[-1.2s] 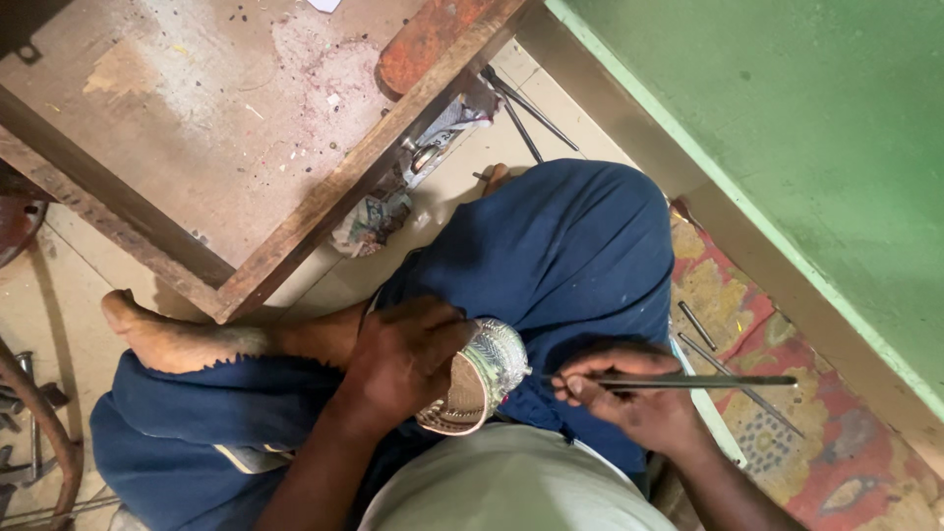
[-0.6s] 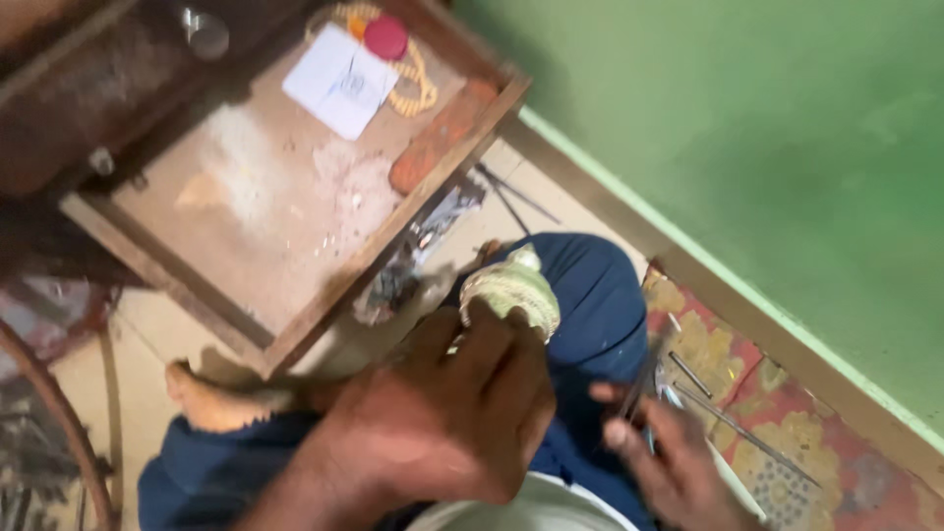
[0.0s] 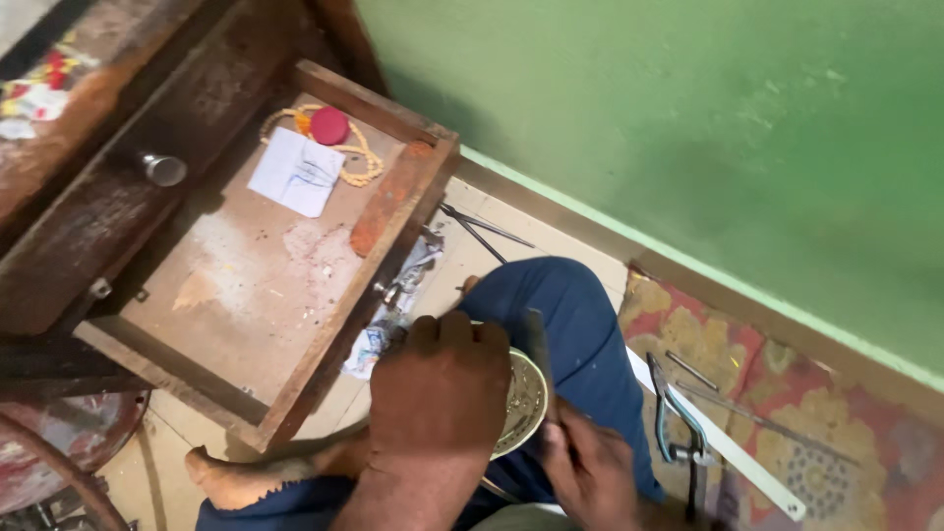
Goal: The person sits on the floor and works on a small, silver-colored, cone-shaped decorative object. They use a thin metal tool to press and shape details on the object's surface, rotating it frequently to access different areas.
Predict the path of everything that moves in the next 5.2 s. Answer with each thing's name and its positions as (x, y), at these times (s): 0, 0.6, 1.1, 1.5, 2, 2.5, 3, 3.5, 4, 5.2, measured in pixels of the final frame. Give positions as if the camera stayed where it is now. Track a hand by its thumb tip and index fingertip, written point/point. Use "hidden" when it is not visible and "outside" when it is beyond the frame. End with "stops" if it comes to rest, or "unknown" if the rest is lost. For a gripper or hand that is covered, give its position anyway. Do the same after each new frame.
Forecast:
silver cone-shaped ornamental crown: (512, 401) (515, 383) (528, 387) (524, 386) (466, 374) (474, 370) (472, 365) (475, 364) (478, 365) (477, 375)
long thin metal tweezers: (543, 376) (528, 378) (540, 381) (541, 372) (673, 350) (647, 362) (636, 386) (633, 399) (648, 353) (627, 352)
left hand: (483, 360)/(478, 356) (483, 338)/(484, 345) (496, 344)/(494, 358) (490, 349)/(489, 359) (462, 337)/(455, 336) (462, 339)/(466, 335) (465, 338)/(470, 333) (464, 335)/(471, 329) (465, 336)/(471, 331) (459, 341)/(472, 344)
right hand: (546, 426)/(543, 405) (539, 428)/(542, 402) (521, 433)/(518, 426) (531, 429)/(526, 410) (620, 382)/(618, 363) (587, 373)/(595, 357) (595, 383)/(579, 370) (577, 389)/(566, 375) (587, 360)/(582, 350) (570, 376)/(562, 376)

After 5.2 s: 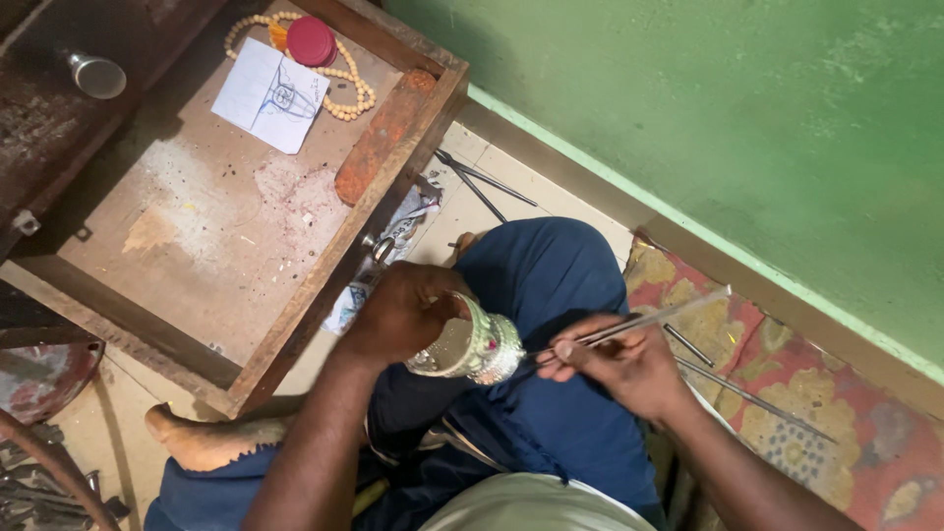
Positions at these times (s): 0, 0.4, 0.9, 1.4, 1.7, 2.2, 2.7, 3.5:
silver cone-shaped ornamental crown: (470, 341) (466, 344) (467, 346) (464, 347) (461, 390) (471, 417) (201, 504) (167, 497)
long thin metal tweezers: (631, 324) (641, 345) (640, 359) (655, 337) (658, 328) (663, 311) (660, 276) (643, 254)
left hand: (453, 303)/(468, 307) (446, 309)/(460, 308) (451, 311)/(461, 308) (443, 315)/(457, 306) (423, 381)/(424, 338) (466, 459)/(392, 380) (308, 524)/(137, 521) outside/(100, 519)
right hand: (569, 346)/(559, 345) (566, 352)/(556, 342) (556, 365)/(548, 354) (588, 341)/(575, 324) (591, 330)/(580, 315) (599, 314)/(586, 301) (614, 271)/(604, 272) (609, 248)/(602, 252)

